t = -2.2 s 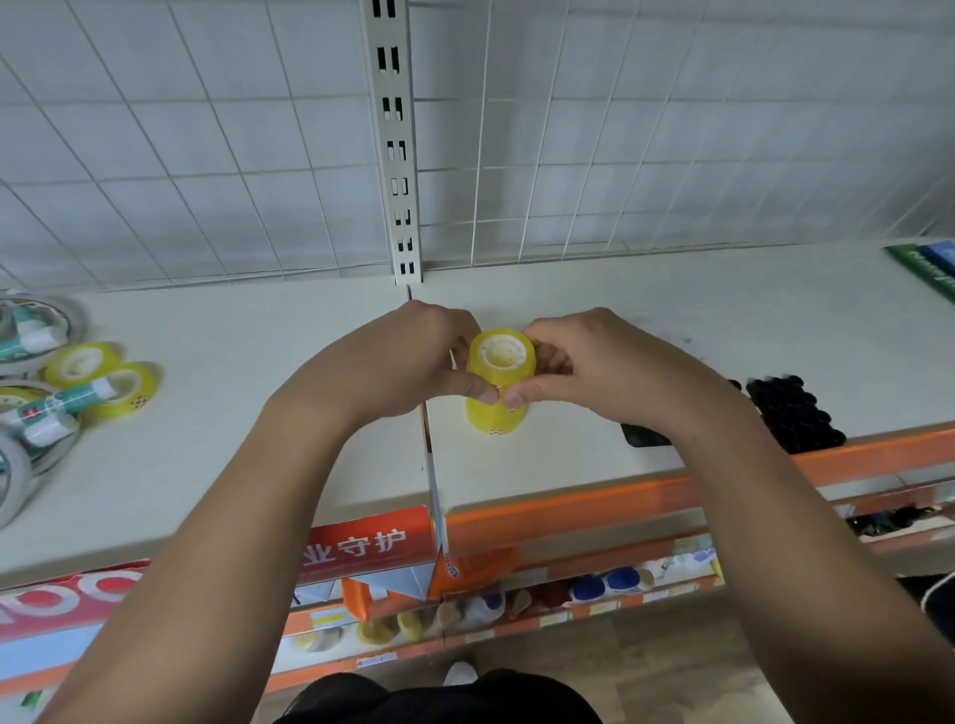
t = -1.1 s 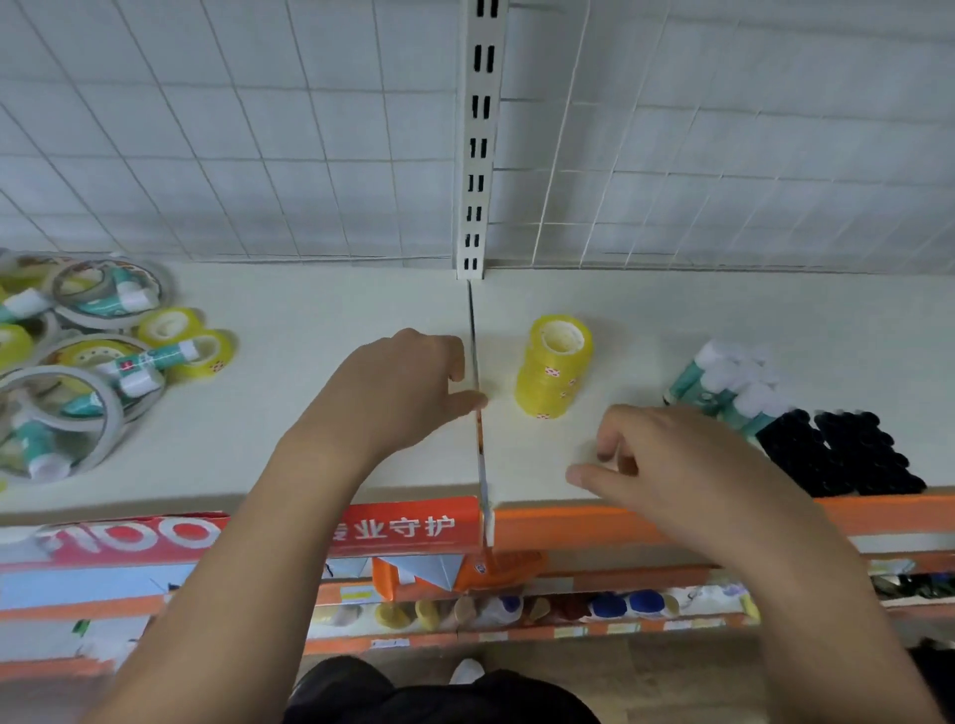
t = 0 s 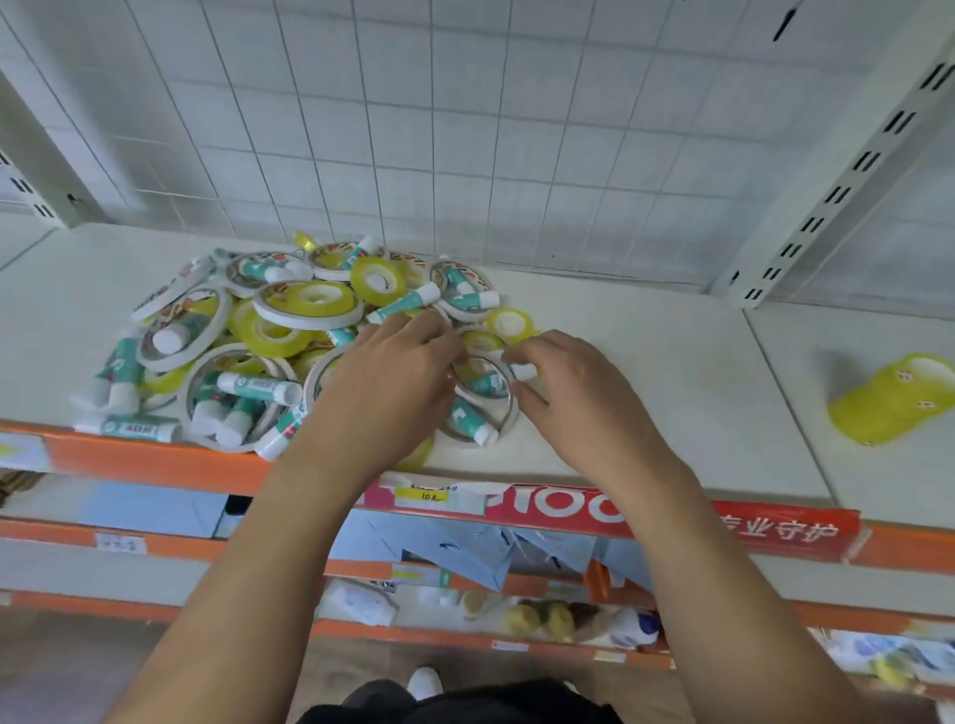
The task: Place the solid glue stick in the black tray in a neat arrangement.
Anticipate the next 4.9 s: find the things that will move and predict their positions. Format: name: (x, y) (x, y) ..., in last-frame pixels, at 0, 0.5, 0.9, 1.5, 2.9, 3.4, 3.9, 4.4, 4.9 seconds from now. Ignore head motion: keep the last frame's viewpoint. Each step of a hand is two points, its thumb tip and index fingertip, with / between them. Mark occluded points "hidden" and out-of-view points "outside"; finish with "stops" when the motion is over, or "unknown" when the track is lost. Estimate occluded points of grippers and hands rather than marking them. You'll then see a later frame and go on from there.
green and white glue stick: (470, 421) (489, 396) (511, 363) (635, 407) outside outside outside outside outside
green and white glue stick: (500, 376) (516, 357) (546, 372) (694, 427) outside outside outside outside outside
left hand: (445, 377)/(455, 356) (500, 401)/(512, 374) (526, 371)/(530, 344) (648, 414)/(649, 392) outside outside outside outside outside
right hand: (516, 380)/(509, 354) (554, 369)/(519, 342) (525, 380)/(524, 356) (713, 451)/(702, 420) outside outside outside outside outside

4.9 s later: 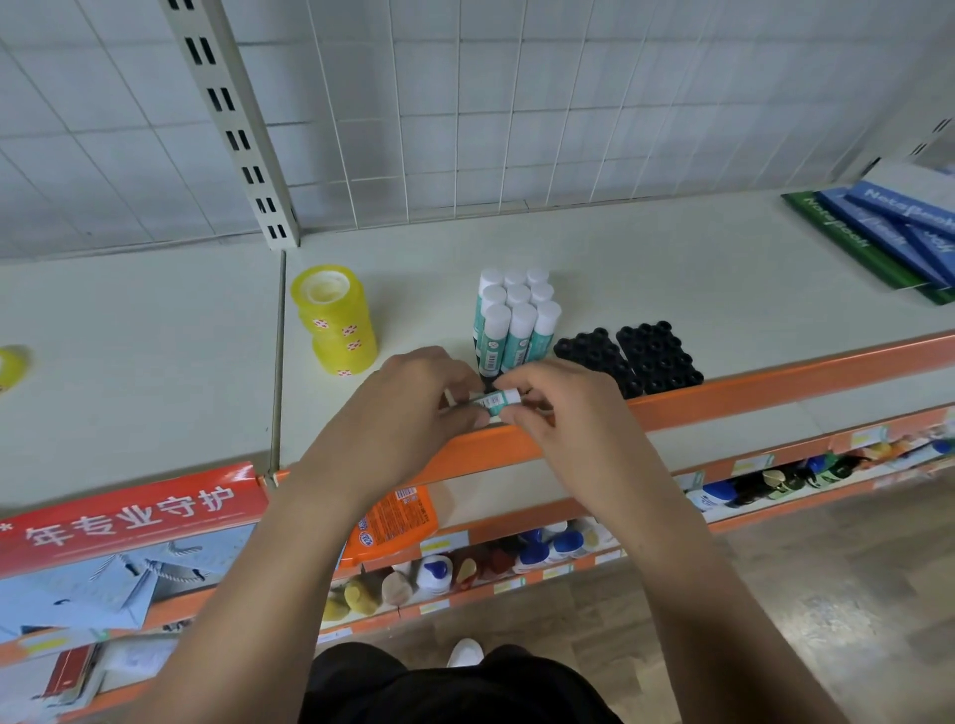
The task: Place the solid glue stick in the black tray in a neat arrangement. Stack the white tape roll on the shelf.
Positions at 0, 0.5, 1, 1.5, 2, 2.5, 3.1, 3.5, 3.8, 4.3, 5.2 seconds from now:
green and white glue stick: (489, 402) (514, 387) (547, 343) (549, 350) (551, 338) (527, 354) stops
left hand: (485, 411)/(487, 391) (502, 402)/(494, 373) (515, 387)/(530, 378) (503, 395)/(521, 385) (512, 380)/(524, 372) (417, 374)/(427, 368) (58, 435)/(88, 416) outside outside outside outside
right hand: (503, 408)/(494, 379) (515, 403)/(517, 366) (547, 369)/(543, 315) (549, 366)/(551, 321) (548, 358)/(557, 311) (498, 364)/(529, 308) (104, 440)/(115, 394) outside outside outside outside

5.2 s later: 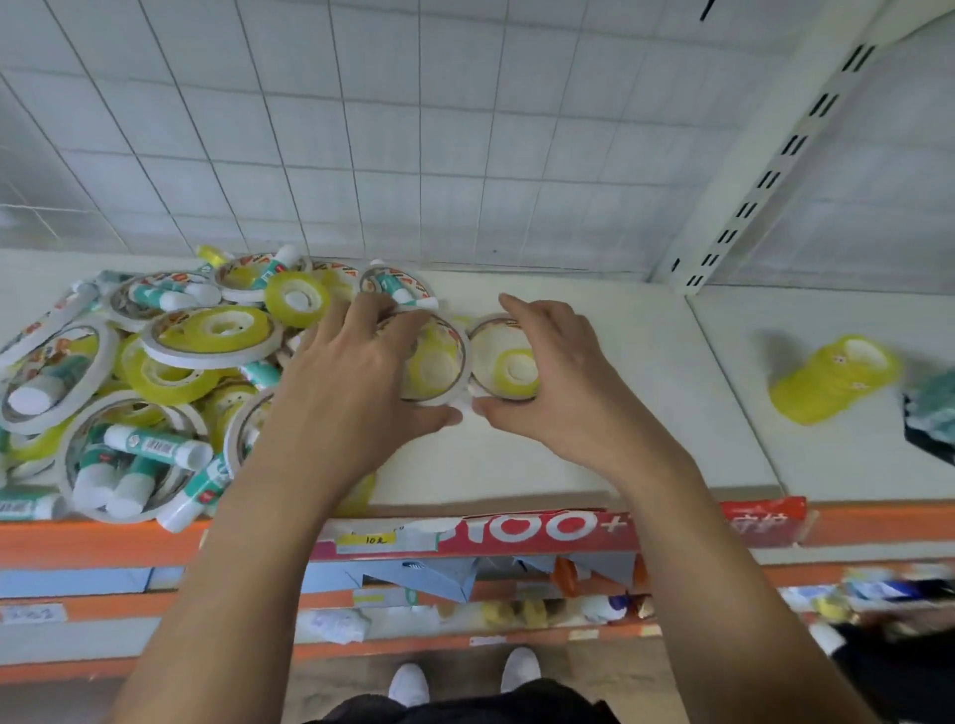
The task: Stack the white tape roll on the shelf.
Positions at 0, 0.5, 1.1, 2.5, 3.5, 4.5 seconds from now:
white tape roll: (422, 358) (584, 380) (643, 400) (640, 386) stops
white tape roll: (507, 358) (625, 399) (647, 409) (633, 394) stops
small yellow tape roll: (516, 372) (516, 372) (516, 372) (516, 372) (523, 381) (786, 347)
small yellow tape roll: (431, 367) (431, 367) (431, 367) (431, 367) hidden (695, 332)
left hand: (454, 421)/(421, 315) (607, 437)/(594, 342) (670, 467)/(653, 369) (618, 434)/(580, 379) (487, 378)/(470, 371) (713, 361)/(712, 305)
right hand: (475, 402)/(506, 292) (605, 442)/(636, 339) (669, 455)/(674, 380) (639, 396)/(646, 306) (514, 401)/(513, 346) (775, 378)/(760, 316)

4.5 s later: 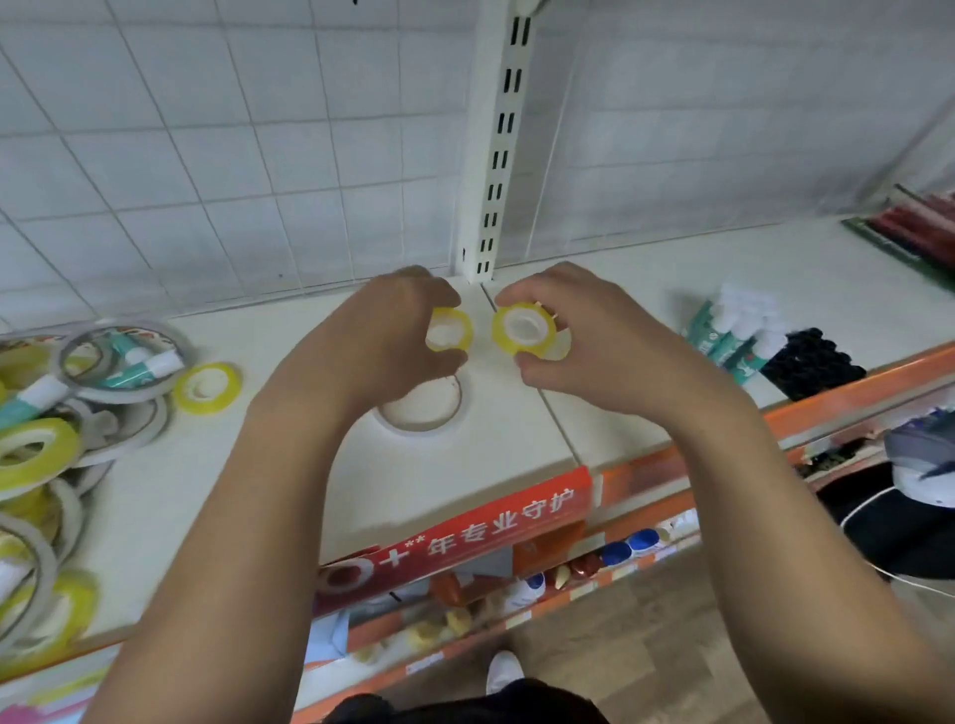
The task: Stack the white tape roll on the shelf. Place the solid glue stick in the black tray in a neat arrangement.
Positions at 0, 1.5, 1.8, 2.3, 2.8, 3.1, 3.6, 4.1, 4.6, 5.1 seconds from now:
stack of yellow tape rolls: (604, 343) (604, 343) (604, 343) (613, 347) (594, 345) (589, 333) (581, 322) stops
small yellow tape roll: (524, 328) (633, 311) (633, 311) (639, 309) (612, 311) (606, 300) (598, 290) stops
small yellow tape roll: (446, 330) (625, 295) (624, 296) (634, 295) (609, 298) (602, 287) (594, 276) (606, 276) stops
left hand: (464, 357)/(458, 298) (657, 316)/(633, 272) (653, 336)/(610, 265) (662, 332)/(609, 311) (597, 381)/(570, 370) (593, 364)/(565, 357) (578, 355)/(537, 352) (453, 390)/(436, 387) (151, 531)/(136, 528) outside
right hand: (519, 362)/(496, 302) (640, 351)/(624, 315) (635, 352)/(634, 327) (627, 347)/(640, 331) (609, 386)/(617, 371) (596, 371)/(609, 358) (592, 361)/(612, 351) (488, 407)/(491, 398) (174, 527)/(188, 507) (17, 610)/(21, 596)

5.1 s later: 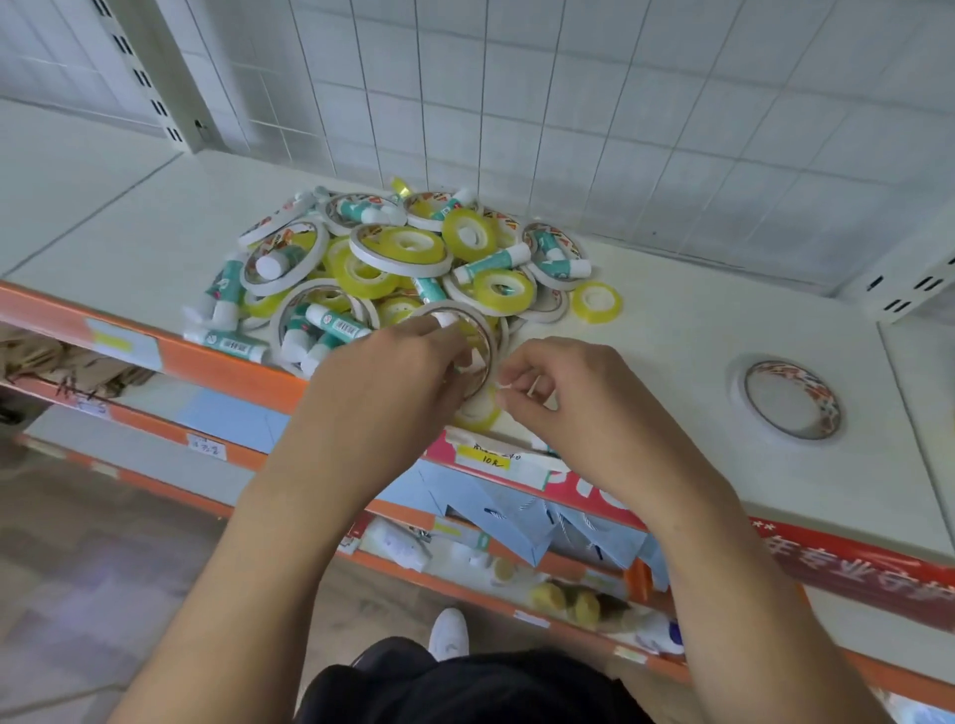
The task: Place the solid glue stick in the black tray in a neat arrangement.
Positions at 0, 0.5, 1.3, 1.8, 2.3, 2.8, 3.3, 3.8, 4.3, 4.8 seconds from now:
green and white glue stick: hidden hidden (559, 439) (609, 406) (872, 506) outside outside outside outside outside
green and white glue stick: hidden hidden hidden (557, 374) (761, 446) outside outside outside stops
left hand: (472, 359)/(467, 358) (404, 435)/(409, 403) (523, 394)/(535, 360) (542, 387)/(561, 353) (800, 473)/(798, 440) outside outside outside outside outside
right hand: (502, 389)/(501, 381) (453, 452)/(457, 442) (570, 438)/(565, 438) (609, 413)/(602, 387) (873, 516)/(861, 486) outside outside outside outside outside

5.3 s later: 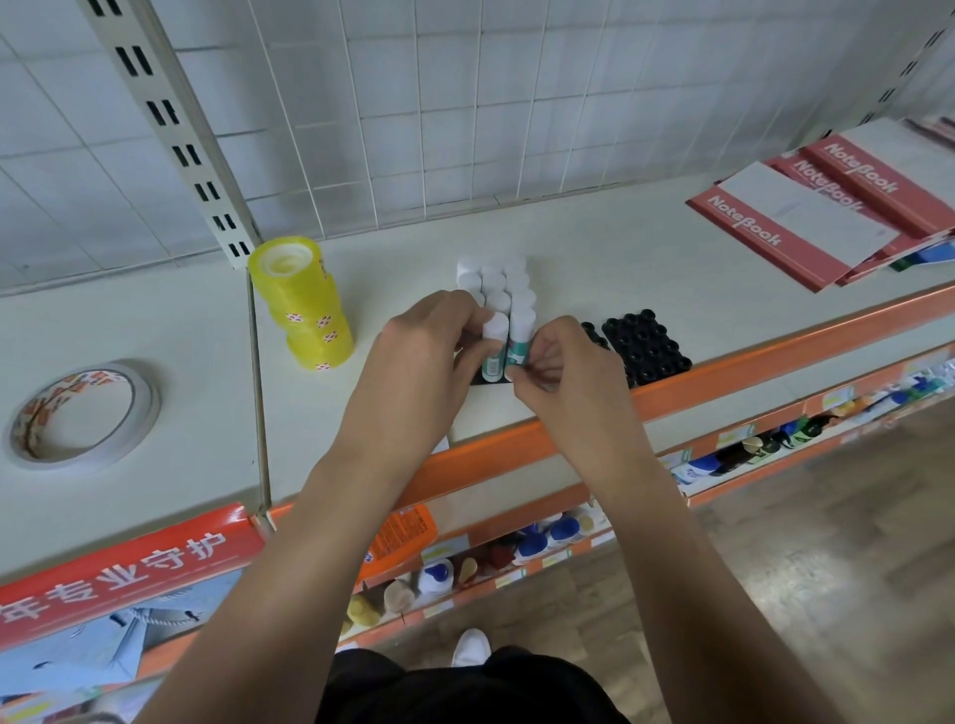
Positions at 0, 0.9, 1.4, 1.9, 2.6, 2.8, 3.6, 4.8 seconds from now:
black tray with glue sticks: (494, 343) (489, 343) (489, 343) (489, 343) (494, 342) (495, 342) (468, 311) (303, 379)
green and white glue stick: (440, 443) (421, 447) (434, 402) (464, 348) (473, 346) (471, 348) (455, 319) hidden
left hand: (489, 341)/(482, 329) (423, 430)/(421, 419) (422, 407)/(427, 394) (461, 363)/(473, 325) (470, 343)/(461, 321) (471, 347)/(455, 331) (455, 343)/(440, 340) outside
right hand: (511, 369)/(530, 356) (457, 409)/(458, 395) (440, 405)/(445, 384) (508, 385)/(516, 382) (511, 363)/(519, 357) (512, 361)/(517, 351) (494, 335)/(502, 335) outside

